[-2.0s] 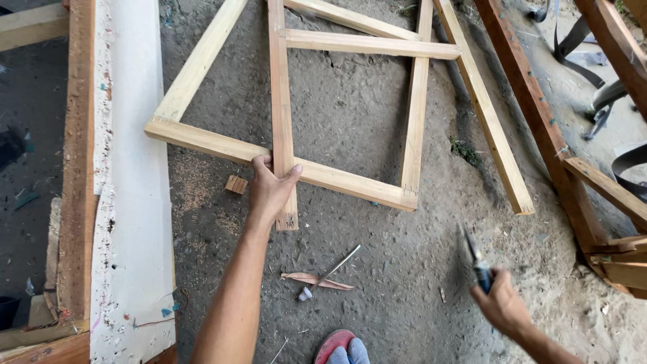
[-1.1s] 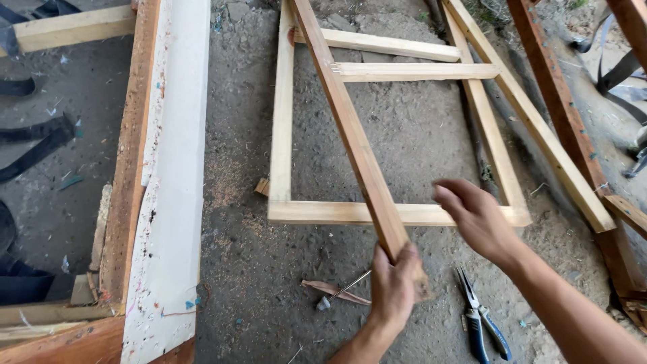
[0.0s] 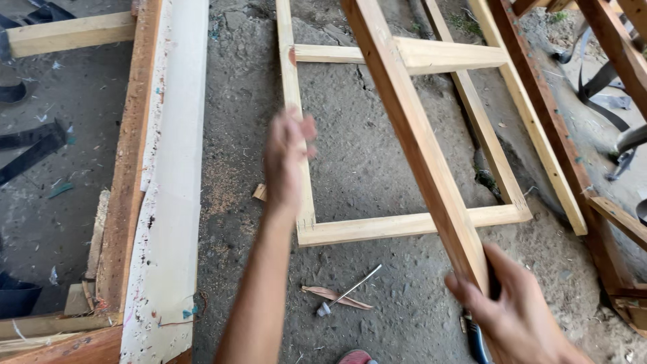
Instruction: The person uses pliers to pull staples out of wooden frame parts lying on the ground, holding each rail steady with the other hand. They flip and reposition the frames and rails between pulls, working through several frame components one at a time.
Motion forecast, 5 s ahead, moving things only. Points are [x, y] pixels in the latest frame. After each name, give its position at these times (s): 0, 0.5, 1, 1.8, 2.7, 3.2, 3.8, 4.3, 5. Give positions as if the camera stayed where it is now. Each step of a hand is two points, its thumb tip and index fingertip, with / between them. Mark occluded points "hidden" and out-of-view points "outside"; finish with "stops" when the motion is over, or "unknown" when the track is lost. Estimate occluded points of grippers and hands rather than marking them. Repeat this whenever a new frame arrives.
open-ended wooden frame with reddish crossbar: [450, 56] [385, 150] [371, 89] [394, 56] [396, 78] [389, 55] [358, 307] [361, 295] [327, 267]
blue-handled needle-nose pliers: [473, 334] [473, 334] [473, 334] [473, 334] [473, 334] [473, 334] [473, 334] [473, 334] outside
left hand: [292, 124]/[296, 109] outside/[194, 8] outside [436, 170]/[411, 151] [214, 164]/[231, 169] [350, 244]/[330, 226] [362, 305]/[370, 310] [363, 291]/[373, 299] [326, 264]/[332, 285]
right hand: [449, 285]/[463, 251] [447, 363]/[448, 346] [471, 323]/[467, 290] [451, 167]/[419, 169] [432, 214]/[425, 209] [484, 187]/[478, 185] [553, 303]/[551, 305] [463, 354]/[500, 331] outside

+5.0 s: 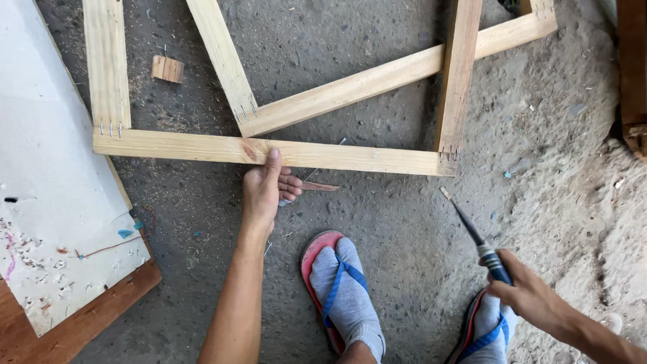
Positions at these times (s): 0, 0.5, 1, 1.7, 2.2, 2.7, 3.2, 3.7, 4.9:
open-ended wooden frame with reddish crossbar: [278, 153] [264, 152] [220, 142] [219, 144] [217, 142] [218, 141] outside stops
blue-handled needle-nose pliers: [485, 251] [517, 190] [499, 193] [484, 191] [485, 192] [504, 203] [491, 218] [492, 233] [513, 221]
left hand: [272, 151]/[289, 172] [377, 186]/[375, 175] [342, 171]/[350, 175] [334, 167]/[340, 167] [334, 168]/[341, 166] [334, 171]/[341, 168] [348, 172]/[361, 174] [452, 186]/[462, 191] [478, 178]/[485, 180]
right hand: [487, 288]/[489, 270] [507, 215]/[508, 207] [502, 216]/[497, 204] [483, 214]/[471, 190] [479, 213]/[467, 190] [487, 204]/[476, 240] [455, 201]/[449, 222] [457, 218]/[449, 223] [471, 200]/[469, 217]

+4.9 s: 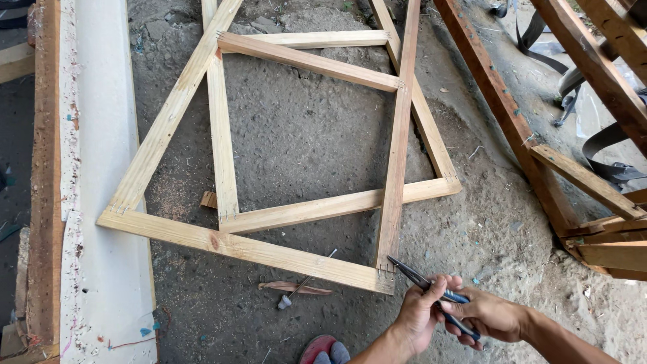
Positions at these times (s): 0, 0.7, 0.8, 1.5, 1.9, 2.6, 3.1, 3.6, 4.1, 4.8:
blue-handled needle-nose pliers: [433, 291] [426, 290] [424, 291] [421, 284] [432, 291] [442, 332] [374, 308] [407, 282] [411, 273] [416, 262]
left hand: [439, 278]/[449, 281] [432, 274]/[434, 280] [432, 274]/[435, 279] [426, 273]/[428, 273] [435, 289]/[429, 283] [407, 304]/[411, 300] [278, 268]/[289, 268] unknown
right hand: [444, 300]/[448, 318] [449, 335]/[456, 281] [451, 317]/[458, 274] [442, 316]/[437, 297] [453, 321]/[449, 320] outside [401, 347]/[388, 338] [414, 316]/[403, 301] [397, 270]/[393, 262] [426, 291]/[419, 275]

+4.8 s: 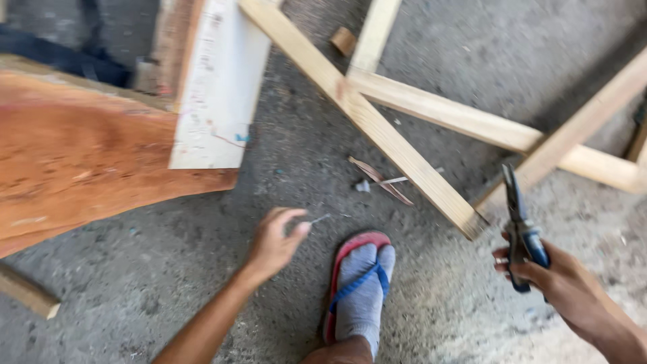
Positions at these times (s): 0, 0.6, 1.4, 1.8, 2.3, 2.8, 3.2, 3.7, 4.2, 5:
open-ended wooden frame with reddish crossbar: [369, 121] [365, 113] [371, 109] [368, 108] [376, 100] outside outside outside outside outside
blue-handled needle-nose pliers: [522, 231] [511, 272] [531, 281] [528, 280] [516, 265] [546, 250] [533, 248] [571, 238] [646, 225] outside
left hand: [301, 224]/[298, 212] [455, 210]/[460, 207] [460, 211]/[466, 208] [460, 211]/[464, 212] [472, 215]/[481, 220] [446, 209]/[447, 213] [398, 160]/[400, 157] [418, 138]/[421, 149] [441, 212]/[445, 205] [363, 75]/[338, 24]
right hand: [514, 262]/[511, 242] [518, 303]/[510, 280] [534, 304]/[532, 284] [538, 303]/[538, 299] [526, 285]/[524, 268] [534, 266]/[531, 279] [522, 267]/[516, 275] [570, 237]/[535, 239] [597, 229]/[597, 241] outside

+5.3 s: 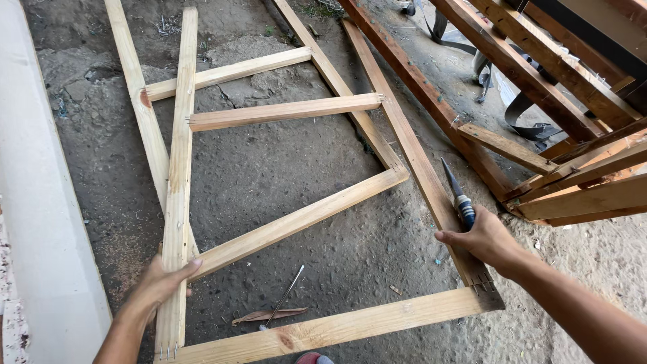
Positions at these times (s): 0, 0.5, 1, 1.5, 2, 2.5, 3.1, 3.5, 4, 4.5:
open-ended wooden frame with reddish crossbar: [287, 110] [283, 102] [289, 46] [372, 43] [370, 32] [380, 37] [363, 33] [361, 29] [353, 3] [364, 0]
blue-handled needle-nose pliers: [462, 204] [479, 210] [585, 186] outside outside outside outside [617, 61] [598, 35] [626, 22]
left hand: [198, 264]/[171, 260] [180, 285]/[163, 280] [223, 305]/[204, 293] [311, 284]/[292, 278] [324, 279]/[306, 269] [339, 271]/[325, 267] [340, 263]/[324, 257] [337, 245]/[322, 242] [321, 218]/[310, 213] [356, 213]/[340, 211]
right hand: [440, 238]/[460, 229] [460, 245]/[477, 227] [548, 226]/[578, 207] outside outside outside outside [626, 84]/outside [602, 55]/[639, 28] [631, 44]/outside

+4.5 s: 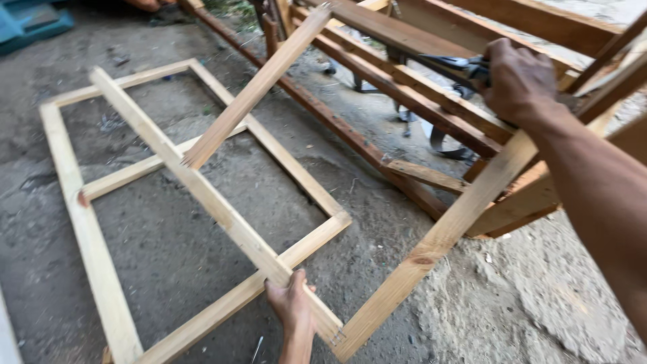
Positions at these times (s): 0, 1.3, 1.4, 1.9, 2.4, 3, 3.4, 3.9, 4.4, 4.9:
open-ended wooden frame with reddish crossbar: [258, 87] [166, 212] [165, 212] outside outside outside outside outside outside outside
blue-handled needle-nose pliers: [473, 67] [354, 266] [361, 264] [365, 281] [368, 281] [403, 325] [425, 322] [416, 318] [410, 326] [403, 337]
left hand: [301, 270]/[286, 271] outside outside outside outside outside outside outside outside outside
right hand: [483, 83]/[495, 57] [347, 278]/[358, 257] [352, 277]/[365, 263] [359, 291]/[370, 293] [365, 294]/[366, 292] [413, 335]/[400, 320] [438, 327]/[416, 312] [424, 316]/[429, 314] [417, 326]/[415, 318] [406, 351]/[406, 336]

